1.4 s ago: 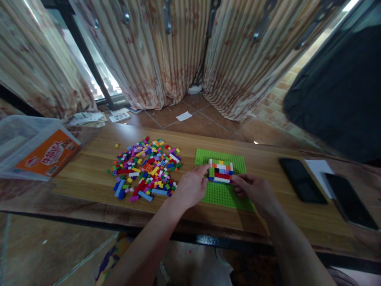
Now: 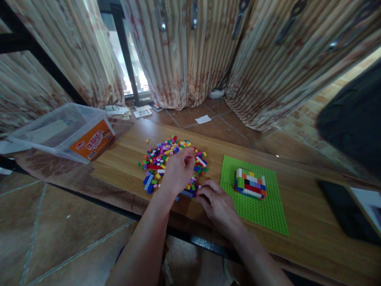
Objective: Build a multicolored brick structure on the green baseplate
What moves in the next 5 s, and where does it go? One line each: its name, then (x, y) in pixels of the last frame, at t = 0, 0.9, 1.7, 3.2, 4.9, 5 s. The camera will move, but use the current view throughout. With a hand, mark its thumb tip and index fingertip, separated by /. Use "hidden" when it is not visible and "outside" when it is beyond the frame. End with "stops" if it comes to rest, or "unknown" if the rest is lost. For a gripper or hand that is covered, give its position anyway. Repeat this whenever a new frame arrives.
small purple brick: (198, 191) (223, 182) (217, 168) (243, 188) hidden hidden
left hand: (192, 158)/(196, 150) (229, 175)/(219, 189) (220, 167)/(219, 171) (236, 193)/(242, 188) (230, 183)/(237, 180) (225, 177)/(231, 174)
right hand: (198, 196)/(196, 197) (224, 183)/(219, 183) (221, 182)/(214, 180) (246, 188)/(245, 189) unknown

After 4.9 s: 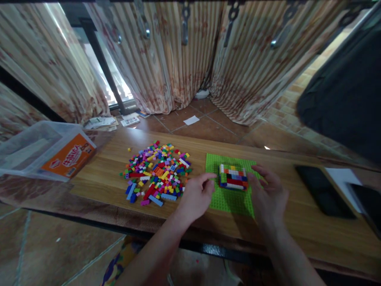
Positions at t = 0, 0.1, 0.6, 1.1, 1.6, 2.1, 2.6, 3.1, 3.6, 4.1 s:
small white brick: hidden hidden hidden (186, 193) (186, 193) (179, 195) (188, 191) (199, 186) (258, 181) (251, 186)
left hand: (211, 182)/(219, 178) (205, 176)/(212, 172) (185, 159)/(190, 157) (157, 151)/(159, 151) (154, 154)/(156, 152) (155, 155)/(158, 152) (158, 153)/(160, 153) (174, 157)/(175, 155) (213, 180)/(217, 179) (218, 182)/(220, 174)

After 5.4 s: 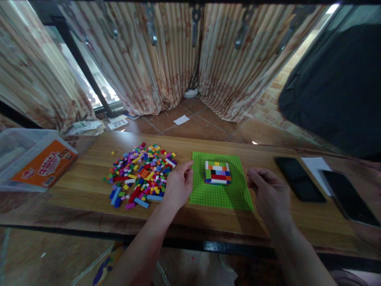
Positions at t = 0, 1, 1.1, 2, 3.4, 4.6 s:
small white brick: hidden (171, 188) (172, 188) (211, 175) hidden hidden
left hand: (191, 171)/(195, 163) (159, 160)/(161, 153) (159, 160)/(162, 153) (197, 184)/(204, 179) (199, 185)/(205, 177) (205, 185)/(208, 175)
right hand: (248, 170)/(250, 174) (173, 195)/(168, 196) (173, 195)/(169, 197) (211, 175)/(209, 176) (246, 163)/(244, 161) (235, 167)/(227, 169)

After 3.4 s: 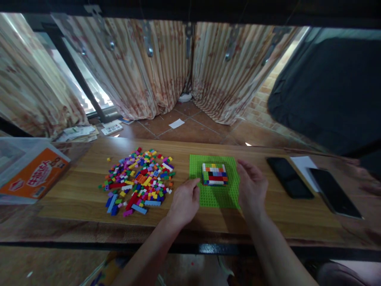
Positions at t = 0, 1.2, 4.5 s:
left hand: (197, 188)/(202, 180) (203, 188)/(205, 178) (169, 214)/(168, 244)
right hand: (240, 165)/(238, 163) (231, 170)/(223, 172) (183, 185)/(174, 182)

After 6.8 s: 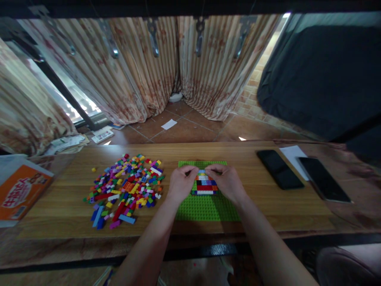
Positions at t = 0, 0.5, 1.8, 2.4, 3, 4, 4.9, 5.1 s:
long light blue brick: (127, 218) (127, 218) (127, 218) (124, 223) (185, 174) (202, 173) stops
left hand: (197, 168)/(202, 172) (197, 169)/(201, 172) (99, 163)/(107, 162) (92, 168)/(96, 168) (178, 175)/(183, 171) (193, 172)/(198, 170) stops
right hand: (206, 170)/(203, 173) (206, 170)/(202, 173) (156, 213)/(151, 216) (131, 222)/(132, 224) (189, 178)/(190, 175) (211, 175)/(207, 175) (209, 170)/(206, 170) (209, 170)/(207, 171)

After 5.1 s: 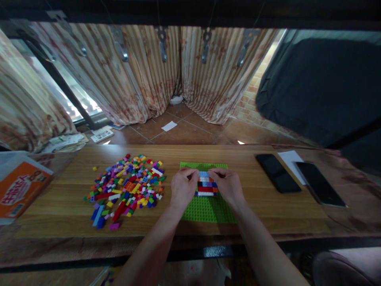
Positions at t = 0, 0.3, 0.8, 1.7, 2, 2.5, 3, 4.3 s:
small orange brick: hidden hidden hidden (132, 188) (132, 188) (131, 183) (132, 181) (194, 173)
left hand: (196, 172)/(201, 173) (196, 172)/(200, 173) (189, 179)/(195, 175) (189, 184)/(196, 180) (184, 182)/(189, 177) (132, 188)/(133, 188) (129, 186)/(133, 187) (199, 177)/(197, 172)
right hand: (210, 172)/(207, 173) (210, 171)/(207, 173) (217, 171)/(214, 179) (214, 172)/(216, 175) (215, 171)/(216, 175) (213, 172)/(215, 175) (213, 169)/(213, 173) (215, 168)/(211, 172)

